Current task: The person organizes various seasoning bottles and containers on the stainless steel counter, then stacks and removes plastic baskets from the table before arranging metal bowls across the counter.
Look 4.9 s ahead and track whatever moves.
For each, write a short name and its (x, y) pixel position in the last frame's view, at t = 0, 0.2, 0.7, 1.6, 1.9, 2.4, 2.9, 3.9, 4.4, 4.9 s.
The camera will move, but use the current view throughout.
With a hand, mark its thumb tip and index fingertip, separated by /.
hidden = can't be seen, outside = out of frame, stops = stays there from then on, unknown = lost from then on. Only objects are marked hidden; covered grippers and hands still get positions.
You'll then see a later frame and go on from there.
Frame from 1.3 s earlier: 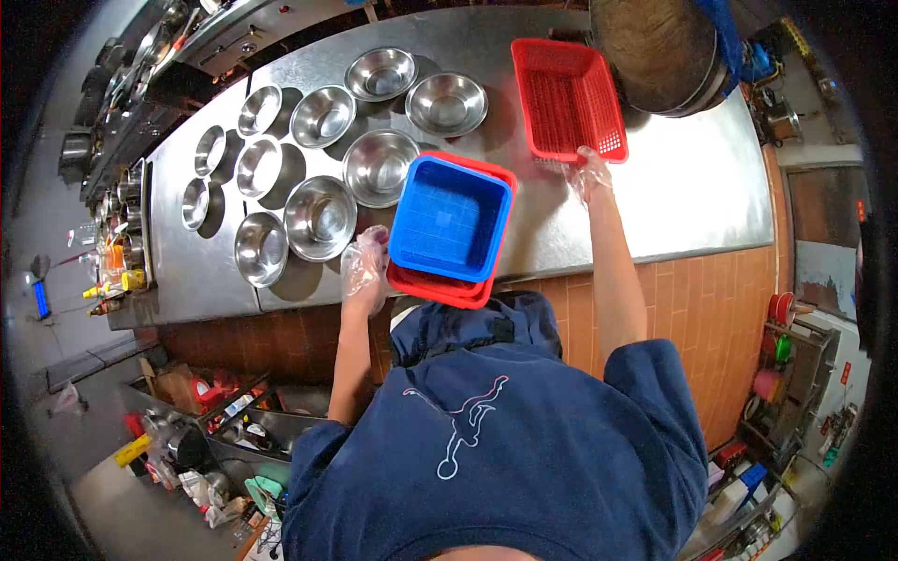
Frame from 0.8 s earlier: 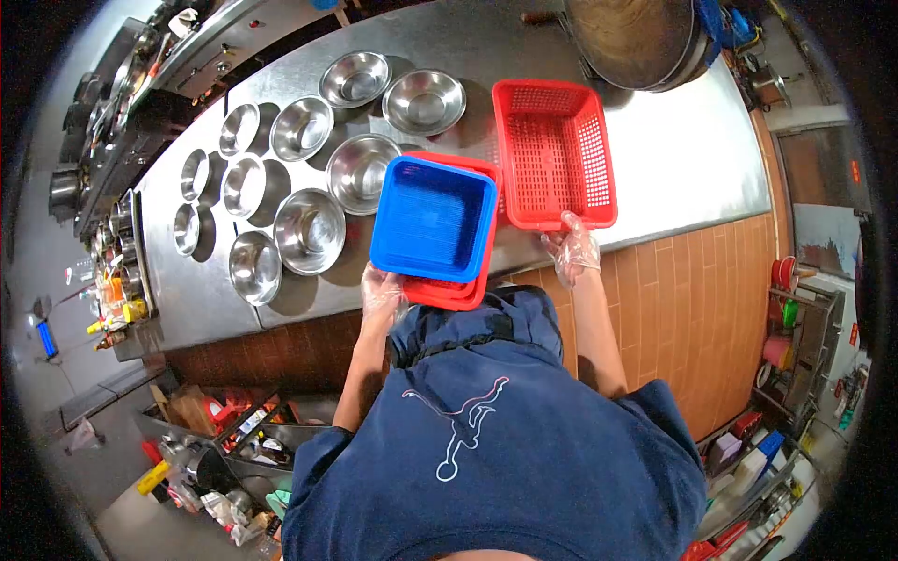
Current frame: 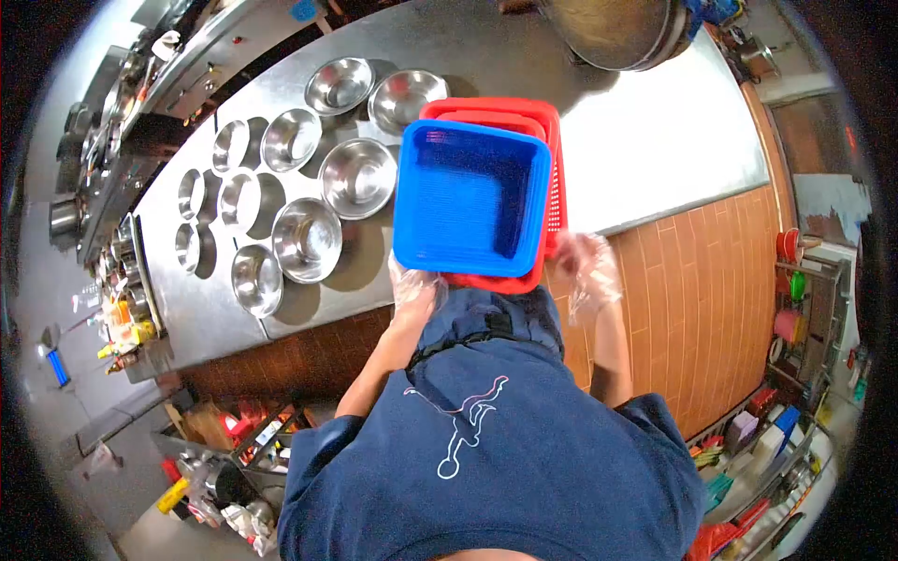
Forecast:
large red plastic basket: (494, 194) (507, 178) (499, 176) (492, 194) (411, 253) (278, 428) (270, 477) (258, 497) (273, 501) (255, 500)
stack of blue and red plastic baskets: (471, 199) (498, 175) (502, 168) (502, 190) (424, 243) (274, 427) (269, 477) (261, 497) (277, 502) (266, 514)
left hand: (432, 249)/(421, 241) (461, 230)/(443, 213) (460, 225)/(448, 230) (441, 225)/(438, 213) (381, 302)/(368, 288) (295, 465)/(293, 459) (291, 505)/(295, 495) (268, 496)/(264, 489) (285, 484)/(291, 485) (229, 523)/(231, 521)
right hand: (565, 239)/(558, 241) (588, 188)/(580, 181) (537, 182)/(552, 158) (539, 215)/(560, 189) (484, 249)/(506, 210) (287, 403)/(264, 377) (264, 458)/(247, 447) (245, 489)/(241, 495) (256, 504)/(256, 508) (231, 501)/(231, 498)

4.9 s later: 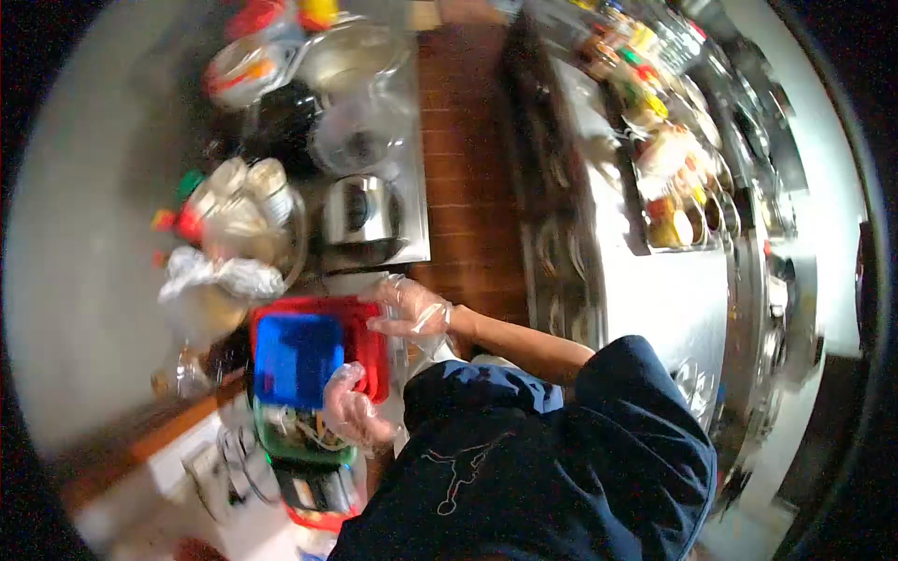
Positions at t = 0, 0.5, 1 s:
left hand: (363, 402)/(347, 372) (585, 353)/(579, 340) (622, 468)/(624, 455)
right hand: (375, 328)/(367, 300) (558, 417)/(568, 405) (628, 502)/(631, 499)

